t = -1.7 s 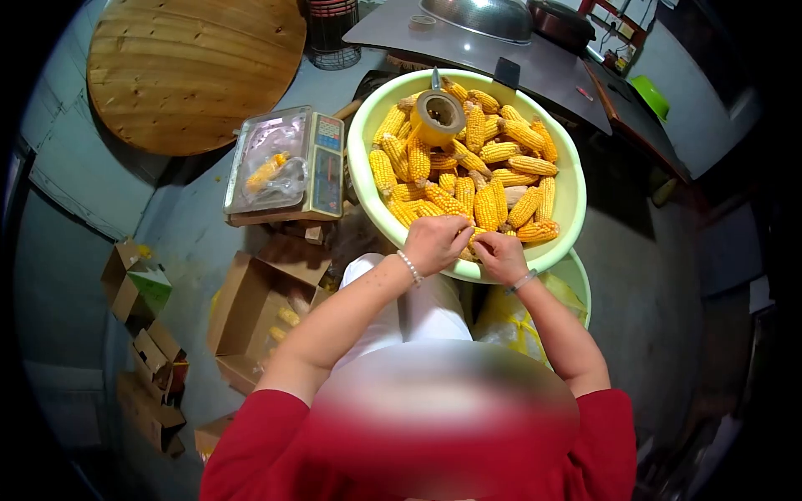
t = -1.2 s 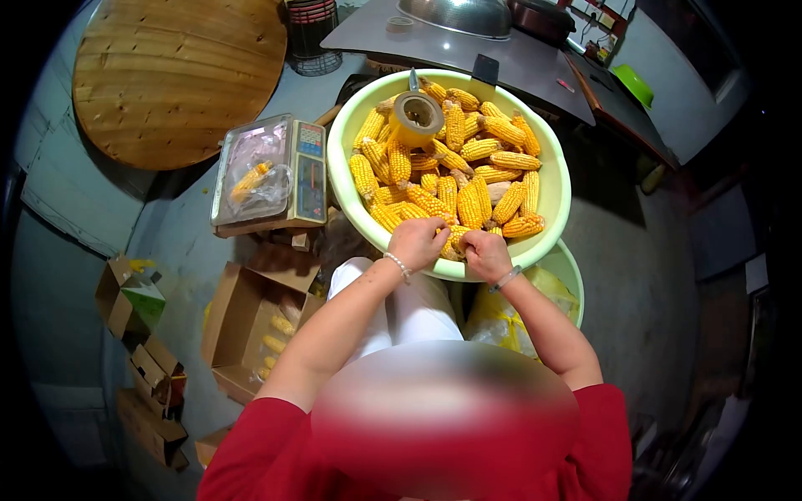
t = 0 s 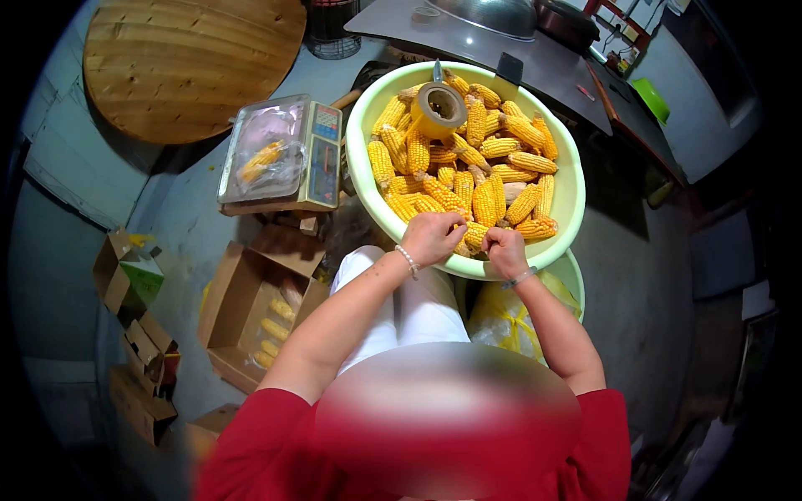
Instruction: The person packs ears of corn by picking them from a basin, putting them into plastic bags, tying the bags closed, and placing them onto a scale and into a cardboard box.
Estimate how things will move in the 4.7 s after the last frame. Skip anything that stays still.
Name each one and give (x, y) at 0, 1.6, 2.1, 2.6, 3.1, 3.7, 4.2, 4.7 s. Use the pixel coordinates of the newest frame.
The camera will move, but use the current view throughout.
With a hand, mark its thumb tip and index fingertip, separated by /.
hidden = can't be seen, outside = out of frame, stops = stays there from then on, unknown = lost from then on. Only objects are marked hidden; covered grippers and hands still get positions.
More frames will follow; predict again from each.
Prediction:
ear of corn wrapped in a clear bag: (261, 162) (261, 162) (260, 159) (252, 163) (251, 160) (268, 152) (306, 131) (427, 158)
left hand: (464, 228)/(462, 227) (315, 181)/(311, 169) (308, 166)/(305, 162) (294, 141)/(284, 128) (300, 127)/(283, 104) (274, 114)/(275, 117) (285, 72)/(282, 73) (442, 83)/(437, 84)

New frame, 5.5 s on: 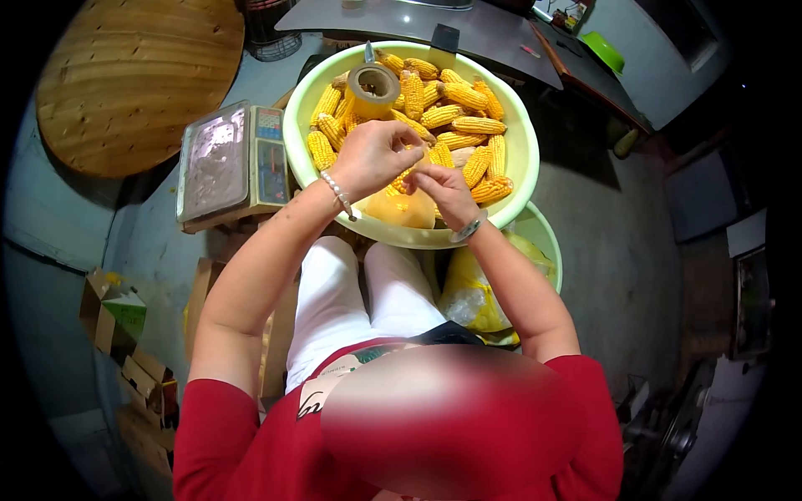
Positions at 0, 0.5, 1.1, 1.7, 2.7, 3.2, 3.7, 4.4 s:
ear of corn wrapped in a clear bag: (401, 205) (392, 205) (395, 207) (392, 207) (390, 205) (395, 206) (396, 208) (382, 174)
left hand: (418, 150)/(413, 147) (411, 156)/(419, 146) (403, 177)/(401, 146) (387, 175)/(393, 168) (372, 177)/(374, 174) (393, 166)/(394, 154) (403, 182)/(406, 180) (384, 136)/(388, 134)
right hand: (417, 177)/(405, 176) (400, 182)/(398, 187) (406, 153)/(398, 173) (401, 185)/(396, 178) (405, 195)/(402, 185) (397, 175)/(395, 170) (399, 166)/(396, 167) (432, 186)/(426, 184)

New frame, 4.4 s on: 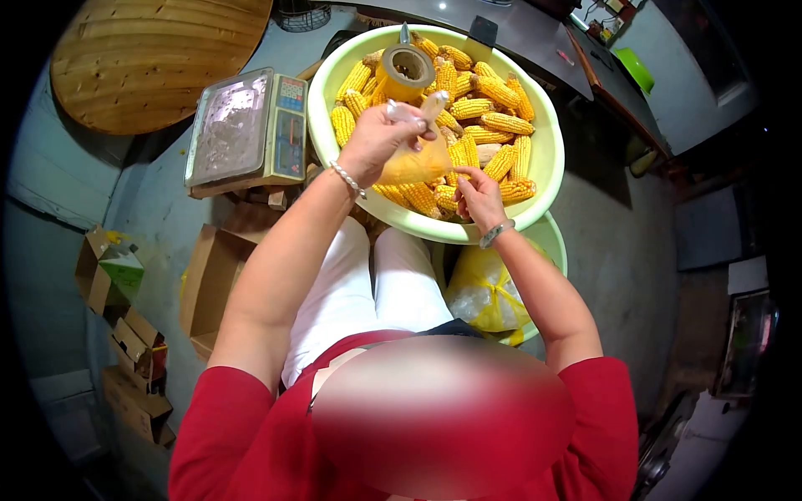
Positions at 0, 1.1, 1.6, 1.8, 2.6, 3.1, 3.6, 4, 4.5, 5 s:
ear of corn wrapped in a clear bag: (415, 160) (217, 282) (232, 311) (239, 311) (253, 293) (250, 298) (256, 300) (263, 303) stops
left hand: (422, 122)/(426, 120) (197, 262)/(197, 259) (212, 297)/(209, 295) (220, 300)/(217, 298) (240, 294)/(238, 294) (264, 299)/(260, 299) (269, 302)/(264, 310) (268, 314)/(269, 328) (256, 267)/(259, 267) (342, 233)/(346, 234)
right hand: (459, 179)/(452, 176) (367, 221)/(371, 191) (364, 220)/(365, 192) (365, 218)/(364, 190) (366, 216)/(364, 187) (370, 216)/(367, 187) (368, 217)/(365, 188) (370, 217)/(368, 186) (370, 218)/(375, 191) (522, 215)/(515, 213)

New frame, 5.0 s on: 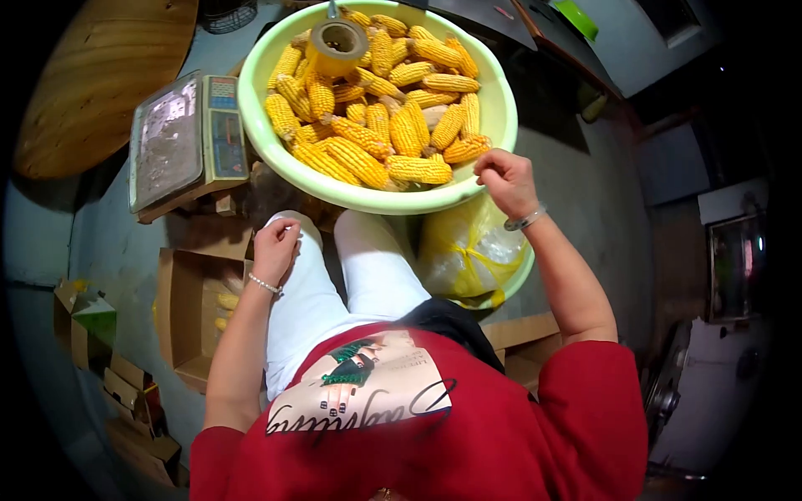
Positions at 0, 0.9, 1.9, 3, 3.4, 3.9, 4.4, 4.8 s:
clear plastic bag: hidden hidden hidden (438, 228) (369, 190) (344, 197) stops
left hand: (295, 226)/(299, 226) (311, 226)/(311, 224) (308, 227)/(307, 226) (427, 231)/(422, 191) (359, 187)/(359, 189) (309, 177)/(311, 190) (341, 208)/(329, 203) (299, 182)/(301, 174)
right hand: (483, 171)/(475, 171) (494, 247)/(496, 234) (516, 236)/(517, 229) (440, 138)/(435, 160) (370, 214)/(363, 181) (384, 186)/(387, 156) (368, 190)/(363, 188) (395, 184)/(402, 186)

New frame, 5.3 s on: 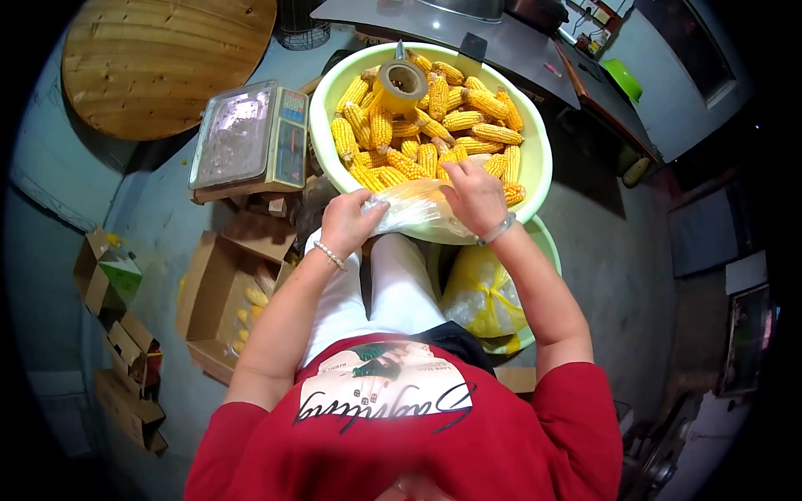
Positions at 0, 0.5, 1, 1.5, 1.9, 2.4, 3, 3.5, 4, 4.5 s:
clear plastic bag: (415, 209) (414, 198) (418, 188) (430, 189) (436, 186) (433, 192) (433, 192) (432, 195) (425, 202) (418, 189)
orange-yellow ear of corn: (514, 193) (514, 193) (514, 193) (514, 193) (514, 193) (514, 193) (514, 193) (508, 138) (424, 153) (418, 175)
left hand: (385, 205)/(372, 204) (379, 177)/(386, 186) (391, 174)/(384, 172) (399, 161)/(390, 164) stops
right hand: (450, 186)/(453, 185) (412, 205)/(412, 182) (423, 205)/(416, 186) (457, 167)/(453, 165) (511, 159)/(513, 159) (506, 159)/(507, 163) (498, 158)/(502, 163) (505, 138)/(506, 137) (429, 172)/(415, 149) (434, 184)/(426, 166)

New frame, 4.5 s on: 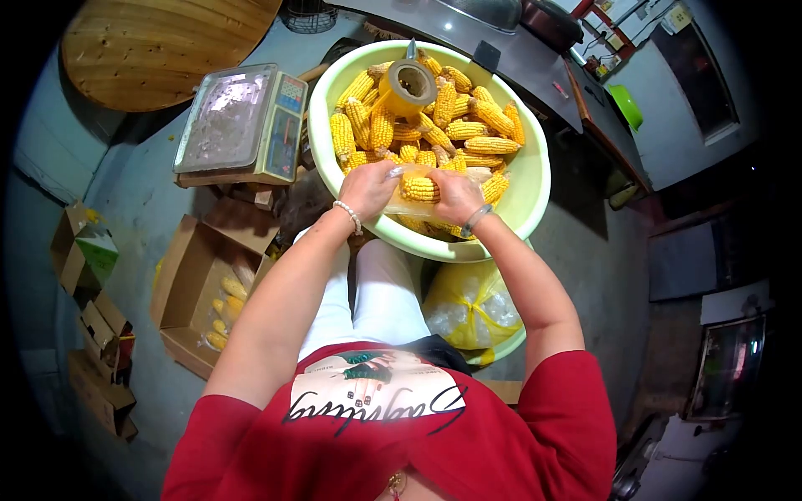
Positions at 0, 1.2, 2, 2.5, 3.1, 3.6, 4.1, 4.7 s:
clear plastic bag: (417, 202) (421, 195) (437, 201) (441, 199) (437, 212) (442, 223) (382, 166) (209, 123)
orange-yellow ear of corn: (421, 189) (427, 191) (437, 194) (432, 218) (428, 218) (434, 232) (383, 198) (207, 141)
left hand: (399, 175)/(392, 178) (379, 165)/(380, 155) (395, 167)/(387, 162) (421, 131)/(425, 123) (454, 175)/(457, 158) (461, 204)/(465, 184) (382, 84)/(378, 74) (194, 58)/(198, 54)
right hand: (434, 198)/(428, 178) (464, 238)/(461, 235) (493, 228)/(493, 229) (501, 188)/(506, 187) (488, 196)/(493, 194) (478, 186)/(478, 177) (462, 209)/(461, 207) (436, 227)/(434, 226)

